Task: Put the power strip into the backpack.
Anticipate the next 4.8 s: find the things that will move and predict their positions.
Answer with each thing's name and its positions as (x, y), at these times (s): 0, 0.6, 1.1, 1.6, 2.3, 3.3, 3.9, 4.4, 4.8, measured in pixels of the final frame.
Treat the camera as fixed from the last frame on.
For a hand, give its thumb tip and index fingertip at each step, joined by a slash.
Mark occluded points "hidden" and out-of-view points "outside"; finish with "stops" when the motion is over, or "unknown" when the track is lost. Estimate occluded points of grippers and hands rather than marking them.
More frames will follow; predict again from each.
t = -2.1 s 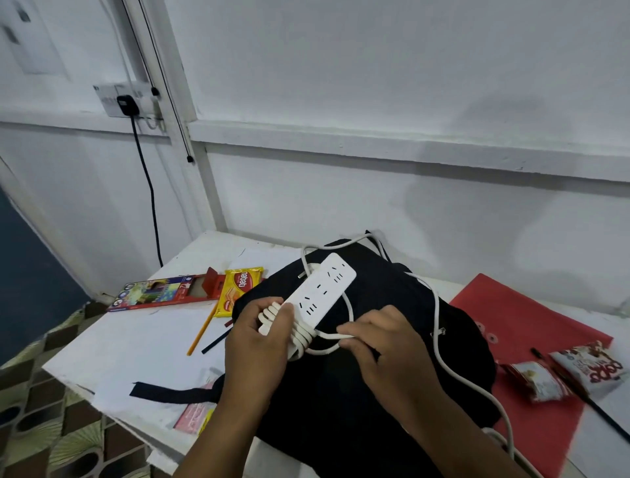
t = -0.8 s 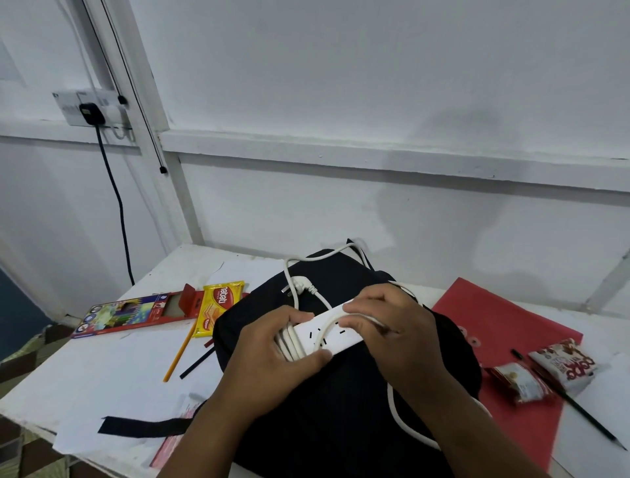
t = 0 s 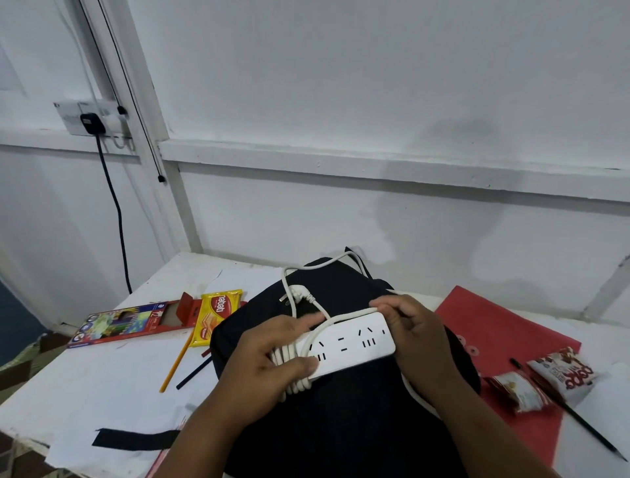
white power strip with cord: (337, 347) (306, 307) (299, 309) (329, 336) (333, 343) (323, 323) (303, 310) (276, 319) (271, 331)
left hand: (316, 361)/(323, 314) (298, 325)/(283, 308) (294, 323)/(273, 310) (331, 355)/(308, 325) (317, 354)/(304, 328) (301, 343)/(297, 295) (297, 326)/(281, 310) (265, 336)/(264, 308) (265, 342)/(252, 335)
right hand: (382, 305)/(371, 304) (351, 359)/(329, 332) (365, 349)/(359, 356) (357, 309)/(348, 302) (353, 330)/(349, 309) (362, 329)/(347, 311) (311, 348)/(311, 324) (291, 349)/(284, 341) (271, 370)/(275, 357)

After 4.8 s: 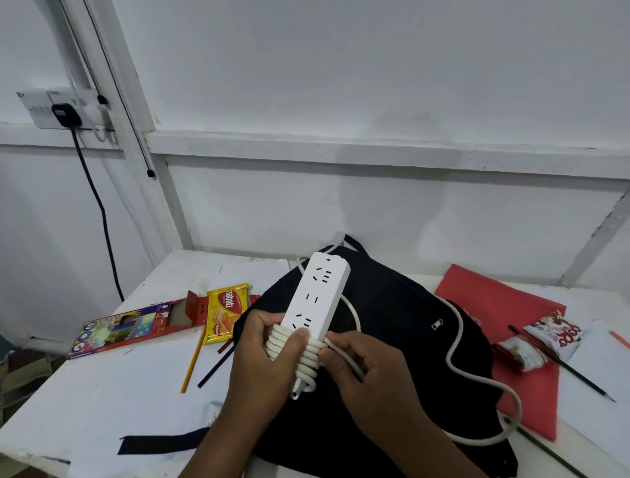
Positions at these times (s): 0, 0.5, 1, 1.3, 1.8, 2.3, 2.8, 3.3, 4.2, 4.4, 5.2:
white power strip with cord: (310, 317) (341, 308) (361, 301) (356, 299) (334, 290) (299, 280) (361, 303) (371, 330) (352, 302) (336, 297) (316, 280)
left hand: (304, 328)/(290, 323) (338, 317)/(322, 314) (380, 327)/(351, 307) (364, 324)/(342, 307) (338, 306)/(327, 277) (307, 293)/(295, 271) (344, 324)/(352, 296) (361, 327)/(357, 310) (339, 302)/(339, 288) (318, 291)/(325, 292) (300, 274)/(299, 272)
right hand: (318, 354)/(319, 342) (342, 382)/(357, 345) (371, 365)/(375, 319) (371, 363)/(373, 328) (353, 353)/(350, 305) (379, 313)/(370, 315) (403, 264)/(400, 256) (394, 274)/(387, 290) (352, 327)/(336, 306) (350, 327)/(339, 305) (380, 324)/(390, 344)

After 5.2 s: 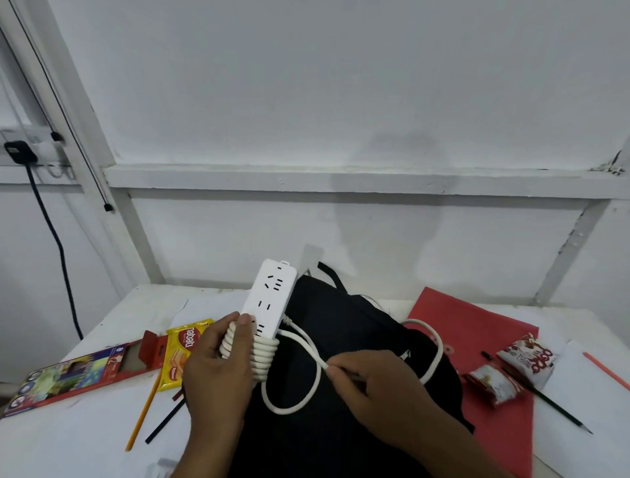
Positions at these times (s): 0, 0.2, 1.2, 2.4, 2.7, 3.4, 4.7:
white power strip with cord: (260, 322) (270, 329) (321, 401) (306, 344) (278, 324) (271, 326) (310, 364)
left hand: (243, 317)/(243, 313) (259, 324)/(255, 318) (307, 383)/(310, 367) (297, 354)/(289, 328) (263, 336)/(251, 309) (273, 339)/(256, 314) (300, 377)/(297, 340)
right hand: (327, 369)/(338, 391) (321, 374)/(333, 387) (340, 349)/(336, 359) (322, 380)/(331, 365) (346, 341)/(347, 347) (326, 350)/(315, 352) (323, 359)/(345, 290)

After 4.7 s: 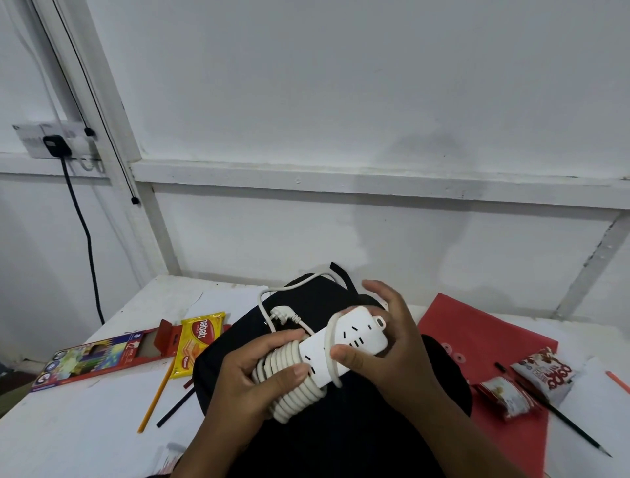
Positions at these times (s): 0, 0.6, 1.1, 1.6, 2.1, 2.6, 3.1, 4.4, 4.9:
white power strip with cord: (317, 361) (306, 342) (311, 343) (312, 345) (307, 353) (310, 343) (278, 335) (296, 377) (304, 370)
left hand: (306, 373)/(305, 337) (303, 352)/(292, 321) (303, 351)/(305, 315) (310, 345)/(305, 328) (311, 347)/(309, 331) (313, 343)/(306, 310) (276, 326)/(275, 315) (308, 373)/(304, 348) (309, 365)/(305, 331)
right hand: (330, 357)/(355, 290) (322, 347)/(317, 355) (316, 353)/(326, 363) (323, 357)/(321, 352) (321, 359)/(325, 359) (325, 351)/(324, 342) (359, 358)/(359, 355) (288, 348)/(288, 320) (345, 331)/(334, 303)

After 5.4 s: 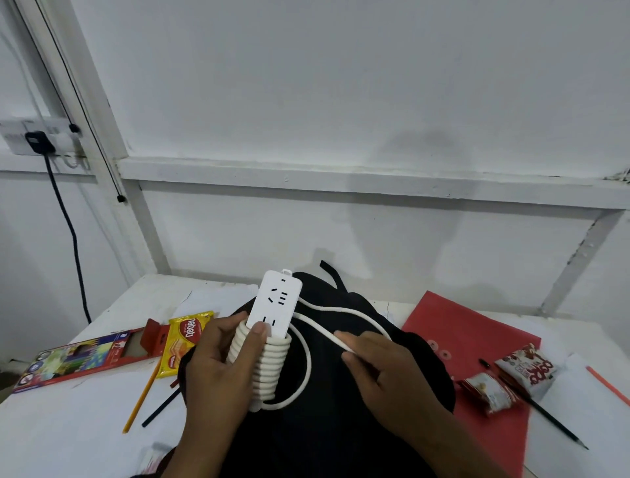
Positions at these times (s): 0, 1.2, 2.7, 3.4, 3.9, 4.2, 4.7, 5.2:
white power strip with cord: (265, 339) (292, 380) (225, 355) (198, 380) (216, 394) (232, 394) (295, 391) (304, 363)
left hand: (267, 324)/(252, 318) (317, 400)/(297, 354) (220, 356)/(217, 315) (198, 371)/(198, 348) (218, 384)/(222, 358) (242, 396)/(239, 357) (292, 371)/(293, 351) (297, 352)/(298, 331)
right hand: (343, 350)/(333, 328) (294, 370)/(308, 317) (274, 355)/(256, 336) (232, 396)/(266, 410) (253, 420)/(264, 433) (257, 391)/(259, 382) (304, 366)/(306, 312) (314, 366)/(311, 331)

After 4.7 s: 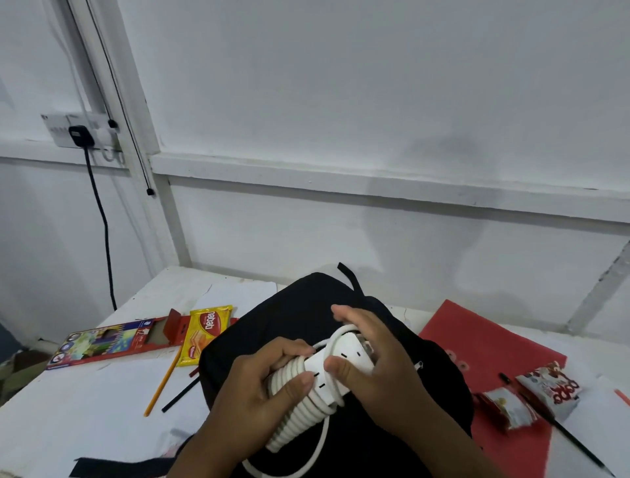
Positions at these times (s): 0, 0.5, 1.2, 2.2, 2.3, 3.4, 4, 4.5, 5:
white power strip with cord: (315, 389) (324, 362) (287, 354) (300, 340) (301, 340) (313, 391) (306, 387) (303, 362) (302, 374)
left hand: (312, 370)/(313, 350) (317, 350)/(320, 331) (290, 345)/(284, 321) (309, 344)/(299, 312) (310, 342)/(301, 313) (326, 389)/(317, 350) (319, 389)/(299, 340) (311, 353)/(290, 321) (306, 359)/(308, 322)
right hand: (325, 366)/(328, 312) (334, 366)/(331, 331) (303, 362)/(307, 344) (330, 353)/(328, 333) (330, 355)/(326, 342) (341, 344)/(348, 326) (327, 354)/(333, 319) (329, 354)/(323, 365) (329, 371)/(327, 371)

